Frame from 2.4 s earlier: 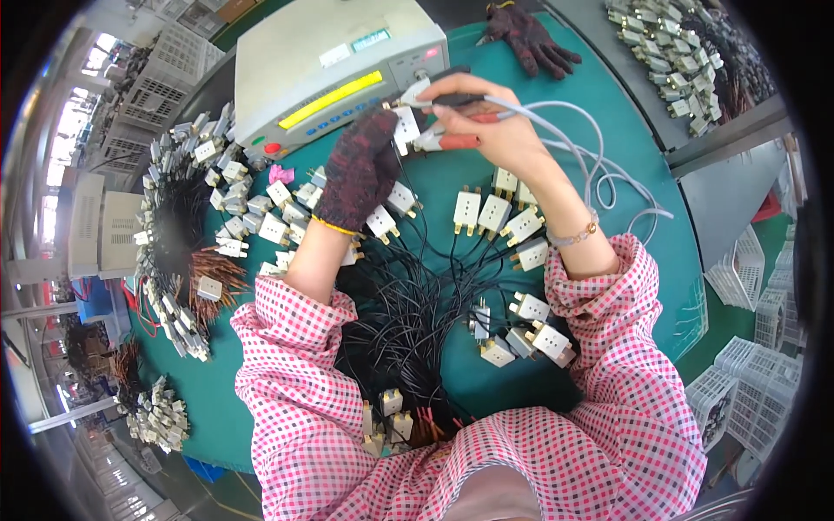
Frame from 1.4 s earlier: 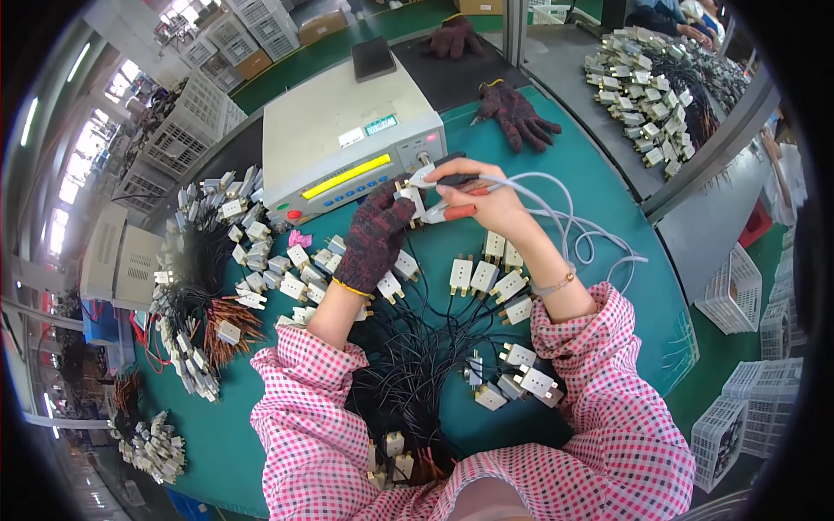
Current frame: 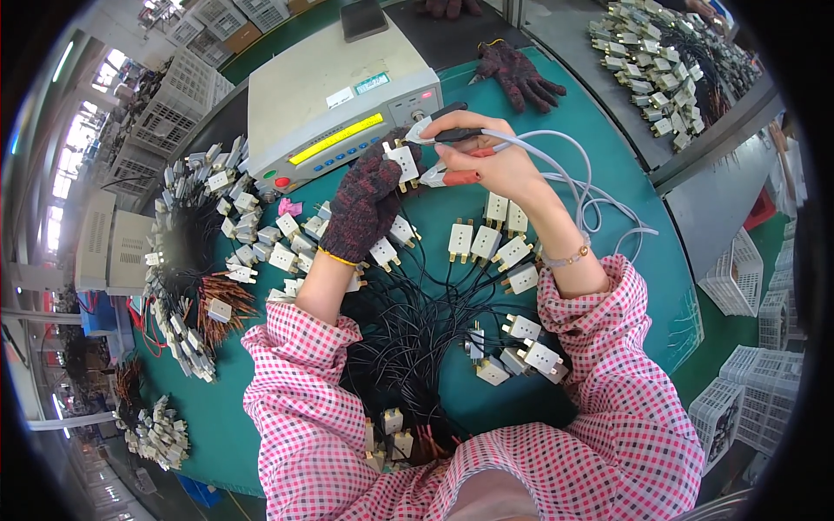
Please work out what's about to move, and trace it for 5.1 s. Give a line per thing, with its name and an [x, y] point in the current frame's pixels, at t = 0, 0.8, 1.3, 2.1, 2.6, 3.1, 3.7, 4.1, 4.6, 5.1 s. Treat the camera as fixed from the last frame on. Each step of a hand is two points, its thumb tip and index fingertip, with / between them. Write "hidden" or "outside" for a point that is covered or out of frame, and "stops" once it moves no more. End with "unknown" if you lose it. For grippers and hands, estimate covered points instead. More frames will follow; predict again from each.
red and black test clips with grey leads: [451, 154] [449, 155] [446, 158] [446, 157] [528, 184] [463, 252] [449, 248] [441, 245] [534, 215] [553, 219]
white relay with black wires: [403, 163] [402, 165] [404, 163] [406, 164] [374, 184] stops
white relay with black wires: [460, 240] [460, 240] [460, 240] [460, 240] [466, 233] [399, 241] [403, 238] [401, 237] [350, 264] [378, 253]
left hand: [390, 166]/[403, 139] [401, 176]/[409, 148] [388, 163]/[405, 142] [397, 165]/[408, 142] [462, 225]/[456, 183] [389, 241]/[409, 214] [396, 249]/[402, 216] [398, 256]/[399, 215] [382, 279]/[381, 221] [483, 253]/[480, 214]
right hand: [439, 149]/[429, 139] [432, 152]/[424, 138] [432, 156]/[420, 140] [431, 149]/[420, 138] [517, 178]/[511, 161] [456, 244]/[442, 225] [440, 244]/[424, 225] [428, 239]/[419, 224] [521, 209]/[516, 186] [545, 212]/[542, 194]

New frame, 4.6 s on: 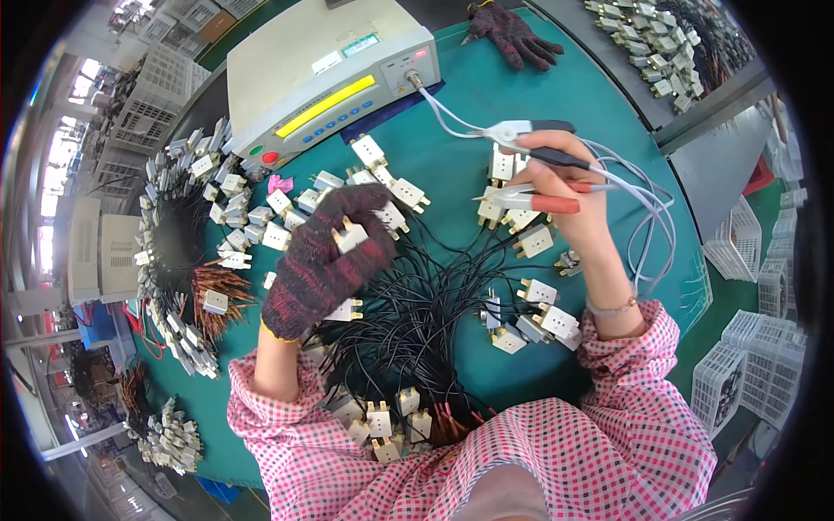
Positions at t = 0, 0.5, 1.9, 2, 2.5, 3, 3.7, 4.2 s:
red and black test clips with grey leads: [545, 172] [561, 177] [498, 215] [498, 213] [488, 216] [490, 213] [550, 148] [535, 163]
white relay with black wires: [349, 237] [378, 223] hidden hidden hidden hidden hidden hidden
white relay with black wires: [493, 204] [491, 202] [444, 203] [443, 203] [438, 205] [441, 202] [391, 199] hidden
left hand: [387, 249]/[380, 187] [489, 216]/[483, 175] [460, 212]/[449, 191] [460, 211]/[450, 190] [460, 211]/[447, 184] [460, 210]/[449, 186] [485, 194]/[484, 147] [499, 189]/[485, 143]
right hand: [531, 165]/[524, 141] [552, 170]/[548, 151] [487, 214]/[472, 196] [487, 212]/[472, 194] [474, 214]/[462, 199] [475, 211]/[464, 195] [541, 137]/[536, 125] [525, 159]/[517, 147]

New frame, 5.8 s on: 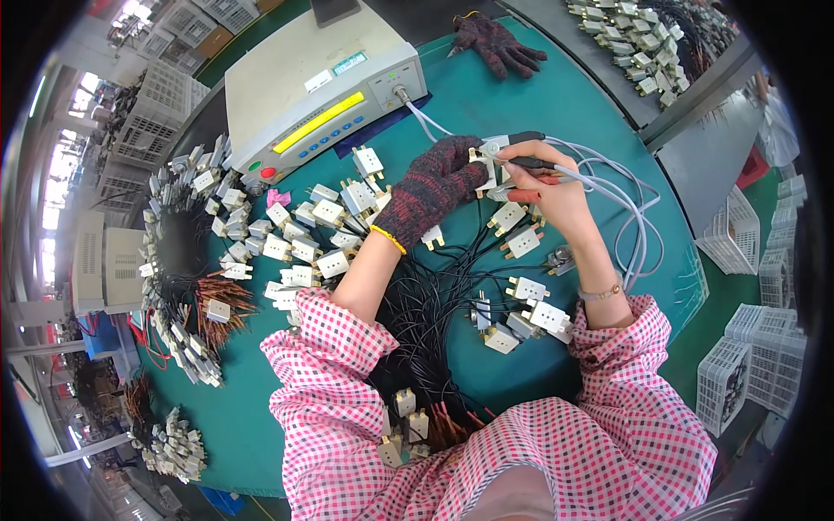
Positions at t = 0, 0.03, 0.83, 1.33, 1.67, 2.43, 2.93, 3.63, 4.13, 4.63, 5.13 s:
red and black test clips with grey leads: [521, 171] [522, 171] [561, 183] [542, 181] [542, 181] [533, 177] [541, 173] [492, 191] [491, 193] [491, 191] [575, 176]
white relay with black wires: [483, 171] [484, 171] [429, 162] hidden hidden hidden hidden hidden hidden hidden hidden
white relay with black wires: hidden hidden [503, 172] [511, 172] [512, 172] [509, 170] [452, 164] stops
white relay with black wires: [508, 216] [508, 216] [508, 216] [508, 216] [508, 216] [508, 216] [504, 209] [450, 189] stops
left hand: [484, 168]/[480, 147] [483, 169]/[479, 147] [504, 178]/[486, 155] [500, 176]/[498, 151] [500, 178]/[498, 144] [497, 175]/[495, 145] [486, 212]/[485, 177] [443, 199]/[439, 148] [442, 195]/[442, 152] [452, 180]/[444, 153] [524, 193]/[515, 159]
right hand: [508, 169]/[501, 157] [508, 169]/[501, 157] [557, 176]/[555, 164] [531, 176]/[525, 161] [532, 176]/[525, 160] [523, 172]/[517, 159] [530, 165]/[526, 154] [483, 187]/[475, 172] [482, 189]/[475, 175] [486, 182]/[480, 168] [575, 166]/[572, 159]

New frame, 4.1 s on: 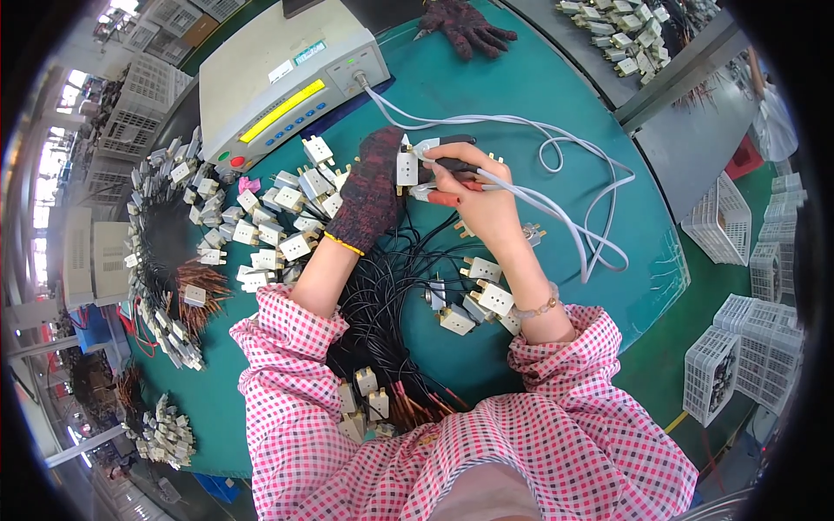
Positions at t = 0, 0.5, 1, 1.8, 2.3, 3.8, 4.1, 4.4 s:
red and black test clips with grey leads: [446, 173] [444, 171] [540, 156] [542, 168] [519, 169] [539, 156] [536, 158] [477, 175]
white relay with black wires: hidden hidden [495, 168] [475, 161] [472, 158] [372, 124] [423, 143] [423, 143]
white relay with black wires: [468, 225] [468, 225] [468, 225] [468, 225] [468, 225] [468, 225] [458, 188] [428, 170]
left hand: [403, 177]/[401, 134] [410, 161]/[403, 134] [486, 173]/[477, 139] [474, 157]/[474, 144] [473, 157]/[471, 143] [429, 162]/[433, 121] [469, 202]/[457, 175] [428, 186]/[432, 149]
right hand: [436, 169]/[429, 156] [439, 162]/[434, 149] [539, 145]/[537, 138] [531, 159]/[527, 146] [509, 163]/[504, 149] [533, 145]/[528, 132] [531, 147]/[527, 136] [468, 169]/[462, 154]

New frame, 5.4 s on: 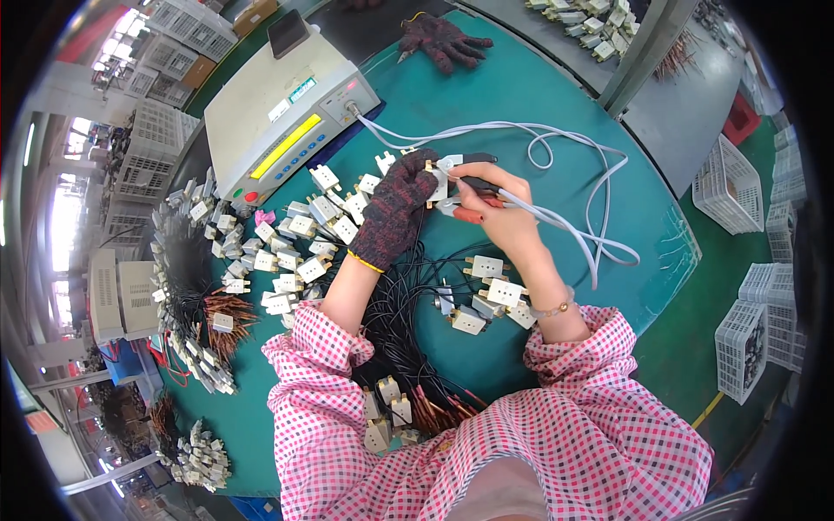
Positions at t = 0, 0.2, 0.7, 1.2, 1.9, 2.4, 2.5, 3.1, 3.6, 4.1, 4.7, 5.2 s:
red and black test clips with grey leads: [469, 189] [467, 189] [565, 177] [546, 189] [515, 193] [512, 187] [514, 186] [517, 185] [519, 191] [521, 190] [519, 191] [565, 172]
white relay with black wires: [437, 184] [437, 184] [403, 187] hidden hidden hidden hidden hidden hidden hidden hidden hidden
white relay with black wires: [520, 232] [520, 232] [520, 232] [482, 180] [474, 183] [472, 182] [474, 182] [478, 182] [476, 184] [479, 182] [478, 184] hidden
left hand: [429, 176]/[433, 158] [430, 177]/[432, 158] [385, 180]/[376, 148] [469, 176]/[484, 168] [453, 172]/[470, 163] [447, 176]/[467, 168] [449, 177]/[468, 168] [465, 183]/[477, 165] [471, 198]/[471, 169] [456, 176]/[473, 164] [462, 181]/[474, 167] [393, 159]/[377, 128]
right hand: [462, 186]/[453, 174] [460, 186]/[452, 175] [559, 169]/[557, 155] [538, 179]/[536, 167] [504, 188]/[501, 173] [501, 182]/[495, 169] [502, 181]/[497, 170] [505, 179]/[501, 166] [509, 185]/[504, 171] [510, 183]/[506, 170] [507, 185]/[503, 171] [557, 161]/[552, 149]

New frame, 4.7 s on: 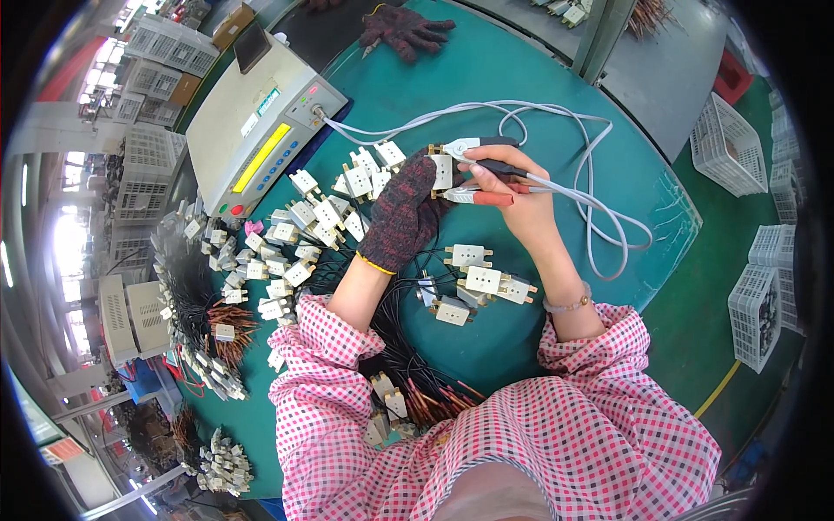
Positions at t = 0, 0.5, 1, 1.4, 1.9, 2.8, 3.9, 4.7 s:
red and black test clips with grey leads: [489, 173] [538, 147] [533, 149] [454, 181] [452, 181] [518, 146] [452, 195] [449, 190]
white relay with black wires: [468, 257] [468, 257] [476, 262] [406, 174] [413, 177] hidden hidden hidden
white relay with black wires: [482, 280] [482, 280] [482, 280] [482, 280] [482, 280] [482, 280] [414, 188] [416, 189]
left hand: [430, 170]/[443, 154] [358, 157]/[338, 129] [467, 267]/[482, 246] [387, 147]/[420, 149] [405, 168]/[409, 145] [395, 152]/[373, 119] [404, 194]/[408, 157] [409, 201]/[413, 160]
right hand: [475, 168]/[470, 155] [527, 137]/[522, 125] [524, 138]/[520, 126] [444, 177]/[440, 165] [444, 178]/[438, 166] [511, 138]/[507, 125] [442, 191]/[435, 179] [438, 187]/[433, 177]

